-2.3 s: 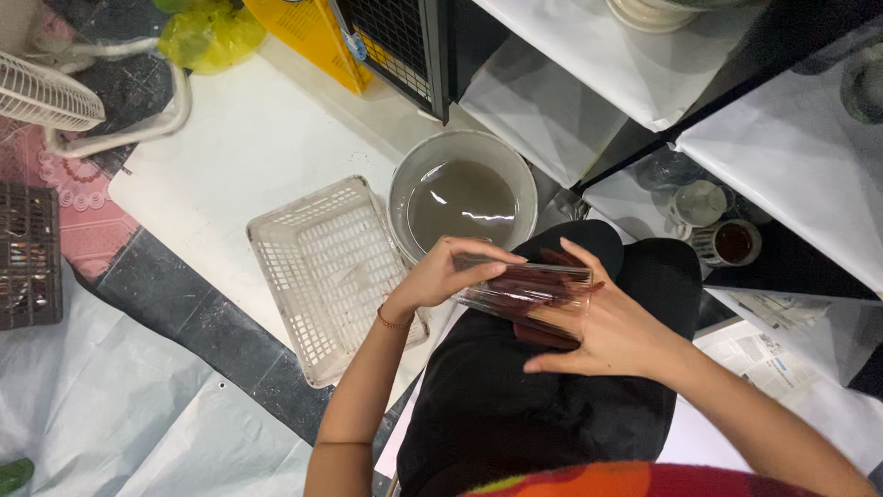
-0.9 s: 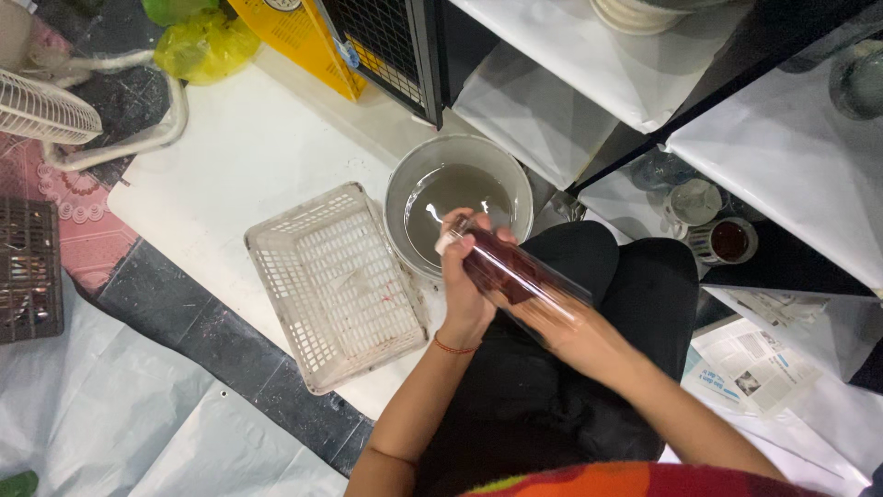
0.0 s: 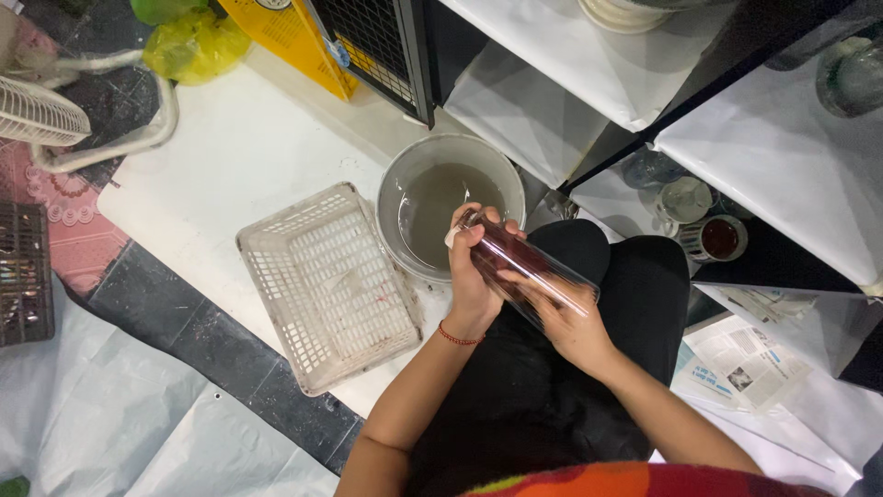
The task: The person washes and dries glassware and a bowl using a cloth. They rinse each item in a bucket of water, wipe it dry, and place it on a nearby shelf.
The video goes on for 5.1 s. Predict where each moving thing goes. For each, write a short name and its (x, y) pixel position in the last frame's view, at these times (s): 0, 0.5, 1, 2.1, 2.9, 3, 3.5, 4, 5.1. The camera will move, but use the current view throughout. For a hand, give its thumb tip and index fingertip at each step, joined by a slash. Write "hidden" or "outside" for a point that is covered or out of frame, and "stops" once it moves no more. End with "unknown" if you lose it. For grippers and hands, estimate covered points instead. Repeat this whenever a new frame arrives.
tall clear ribbed glass: (526, 268) (509, 266) (511, 278) (515, 288) (520, 269) (513, 271) (519, 269) (495, 266) (498, 269)
maroon cloth: (517, 265) (527, 291) (519, 287) (516, 299) (516, 280) (518, 285) (510, 275) (516, 300) (535, 265)
left hand: (479, 229)/(477, 208) (456, 228)/(463, 207) (476, 253)/(471, 216) (473, 264)/(482, 225) (495, 226)/(488, 196) (490, 239)/(487, 204) (491, 224)/(485, 202) (465, 230)/(474, 201) (471, 226)/(464, 209)
right hand: (526, 293)/(509, 273) (541, 367)/(530, 287) (538, 306)/(523, 273) (515, 373)/(518, 280) (518, 330)/(511, 242) (527, 336)/(514, 245) (514, 313)/(514, 282) (527, 347)/(498, 312) (537, 273)/(529, 253)

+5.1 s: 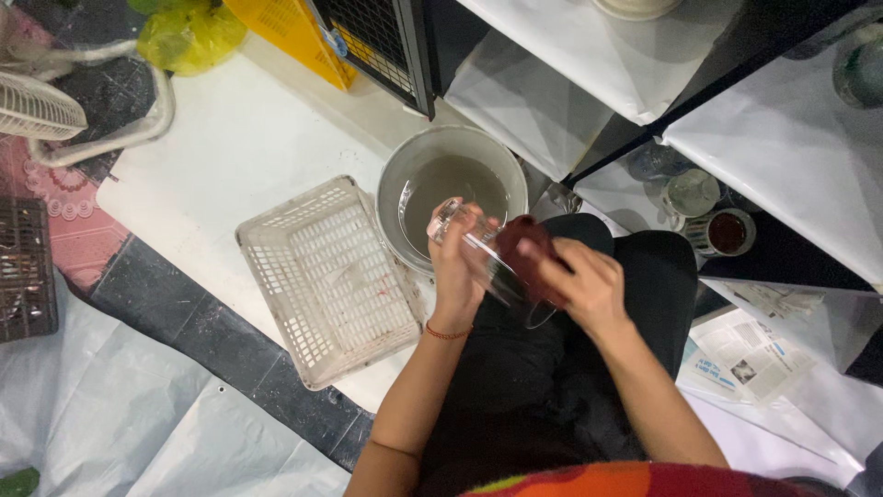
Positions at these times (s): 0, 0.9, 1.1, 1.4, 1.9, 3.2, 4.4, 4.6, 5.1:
tall clear ribbed glass: (494, 262) (476, 255) (481, 256) (465, 234) (468, 238) (519, 267) (490, 255) (484, 256) (491, 256)
maroon cloth: (531, 258) (517, 263) (510, 277) (559, 294) (519, 263) (525, 274) (468, 238) (462, 238) (500, 264)
left hand: (466, 219)/(459, 202) (448, 210)/(462, 198) (431, 225)/(449, 194) (419, 190)/(445, 186) (422, 197)/(444, 194) (478, 227)/(489, 208) (450, 226)/(459, 202) (442, 227)/(452, 206) (446, 214)/(462, 211)
right hand: (534, 266)/(525, 246) (525, 270)/(527, 246) (507, 270)/(501, 260) (556, 299)/(555, 289) (522, 290)/(520, 276) (554, 319)/(539, 293) (505, 291)/(484, 269) (496, 289)/(475, 267) (544, 297)/(548, 284)

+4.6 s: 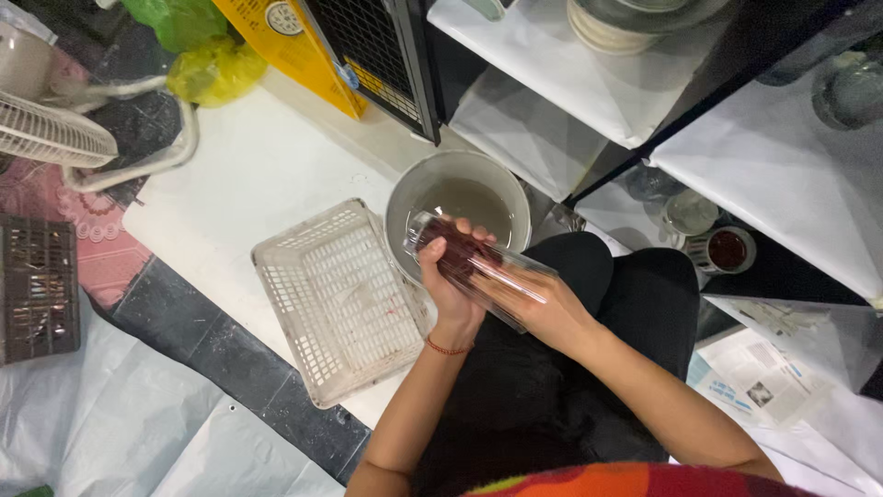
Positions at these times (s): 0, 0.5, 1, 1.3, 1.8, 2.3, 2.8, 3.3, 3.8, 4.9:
tall clear ribbed glass: (483, 268) (491, 268) (496, 273) (515, 280) (746, 327) outside outside hidden hidden outside
maroon cloth: (461, 251) (499, 275) (519, 292) (537, 301) (704, 390) outside outside (873, 300) outside (629, 317)
left hand: (440, 241)/(450, 221) (446, 228)/(461, 226) (450, 223)/(476, 221) (490, 241)/(502, 233) (720, 414)/(732, 294) outside outside outside outside (633, 296)/(634, 270)
right hand: (496, 300)/(474, 279) (543, 306)/(547, 293) (546, 289)/(556, 234) (535, 297)/(543, 268) (734, 344)/(751, 336) outside outside outside outside (668, 291)/(663, 275)

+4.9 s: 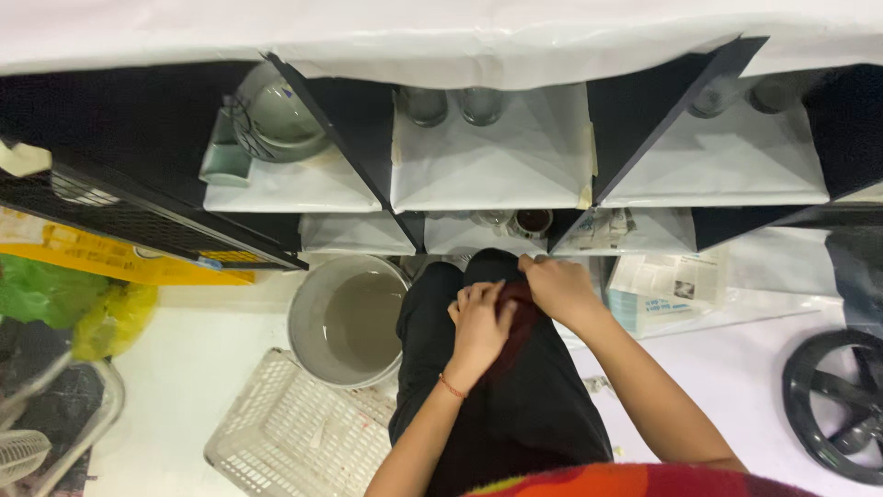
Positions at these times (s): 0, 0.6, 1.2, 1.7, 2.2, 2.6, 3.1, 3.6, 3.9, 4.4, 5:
tall clear glass: (480, 105) (480, 105) (344, 331) (337, 328) (360, 320) (361, 319) (371, 336) (364, 360) (319, 373) (345, 355) (354, 342)
left hand: (508, 302)/(499, 278) (533, 219)/(527, 176) (424, 334)/(341, 301) (374, 328)/(341, 315) (400, 329)/(386, 318) (407, 326)/(377, 318) (406, 331)/(408, 339) (384, 346)/(394, 351) (317, 363)/(340, 347) (328, 353)/(339, 346) (339, 350)/(348, 339)
right hand: (534, 279)/(525, 267) (500, 73)/(511, 60) (387, 357)/(402, 333) (354, 318)/(353, 314) (364, 315)/(361, 307) (365, 309)/(363, 299) (367, 311)/(368, 301) (365, 317)/(376, 326) (344, 317)/(360, 318) (317, 353)/(312, 365) (351, 356)/(344, 350)

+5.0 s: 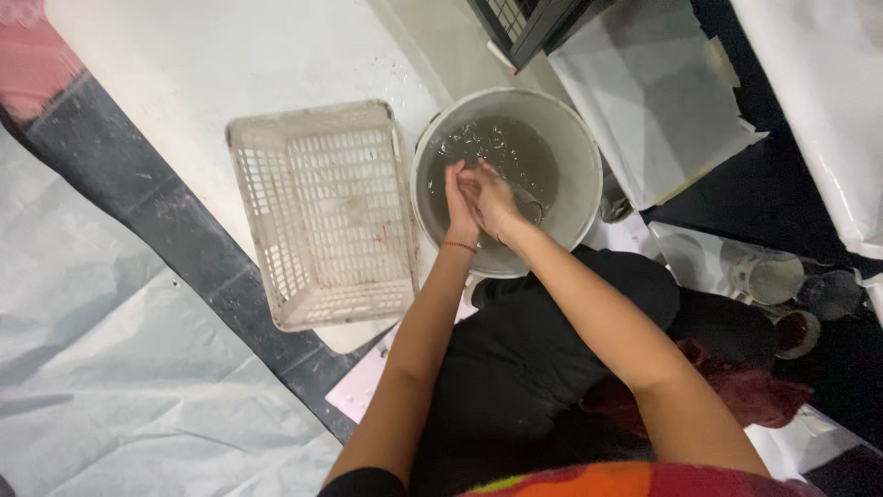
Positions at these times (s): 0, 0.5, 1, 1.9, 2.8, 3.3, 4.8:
tall clear glass: (497, 196) (496, 194) (499, 193) (495, 171) (508, 189) (494, 190) (487, 180)
left hand: (450, 167)/(464, 163) (450, 168)/(463, 173) (458, 167)/(431, 196) (459, 163)/(473, 159) (472, 168)/(490, 171) (460, 158)/(473, 162) (442, 159)/(457, 157)
right hand: (467, 194)/(461, 176) (529, 199)/(514, 204) (528, 182)/(533, 179) (518, 171)/(513, 168) (481, 198)/(478, 193) (471, 178)/(461, 170) (500, 161)/(478, 161)

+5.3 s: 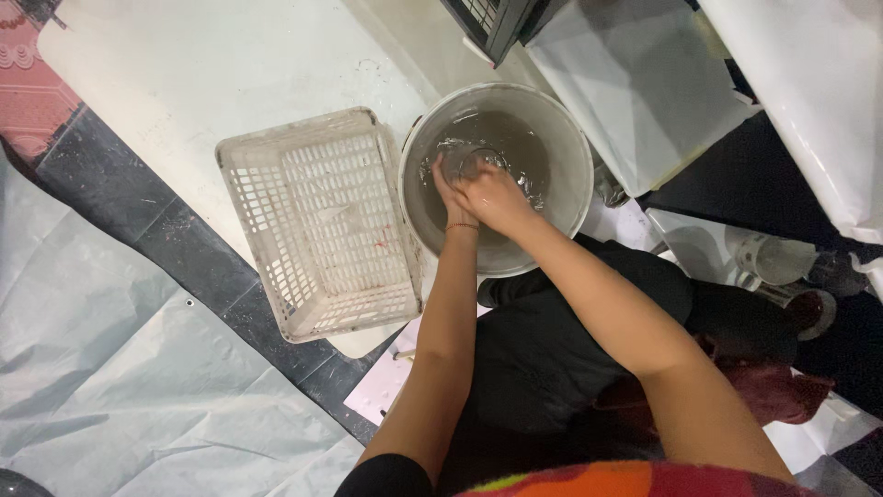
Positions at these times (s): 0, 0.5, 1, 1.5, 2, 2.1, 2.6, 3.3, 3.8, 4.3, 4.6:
tall clear glass: (469, 166) (460, 150) (483, 169) (486, 162) (488, 176) (484, 177) (472, 169) (505, 175) (498, 181) (481, 185) (478, 187)
left hand: (439, 154)/(457, 147) (456, 152)/(479, 141) (440, 144)/(425, 140) (487, 149)/(470, 144) (468, 155)/(469, 151) (463, 155)/(466, 156) (473, 161)/(449, 162) (512, 181)/(511, 154) (501, 202)/(498, 171) (482, 176)/(485, 180) (465, 176)/(489, 167)
right hand: (453, 196)/(464, 187) (503, 133)/(484, 143) (538, 140)/(521, 164) (518, 178)/(521, 177) (500, 173)/(508, 168) (499, 173)/(505, 169) (494, 183)/(495, 169) (508, 150)/(533, 148) (486, 199)/(509, 157) (472, 189)/(504, 158) (473, 197)/(491, 169)

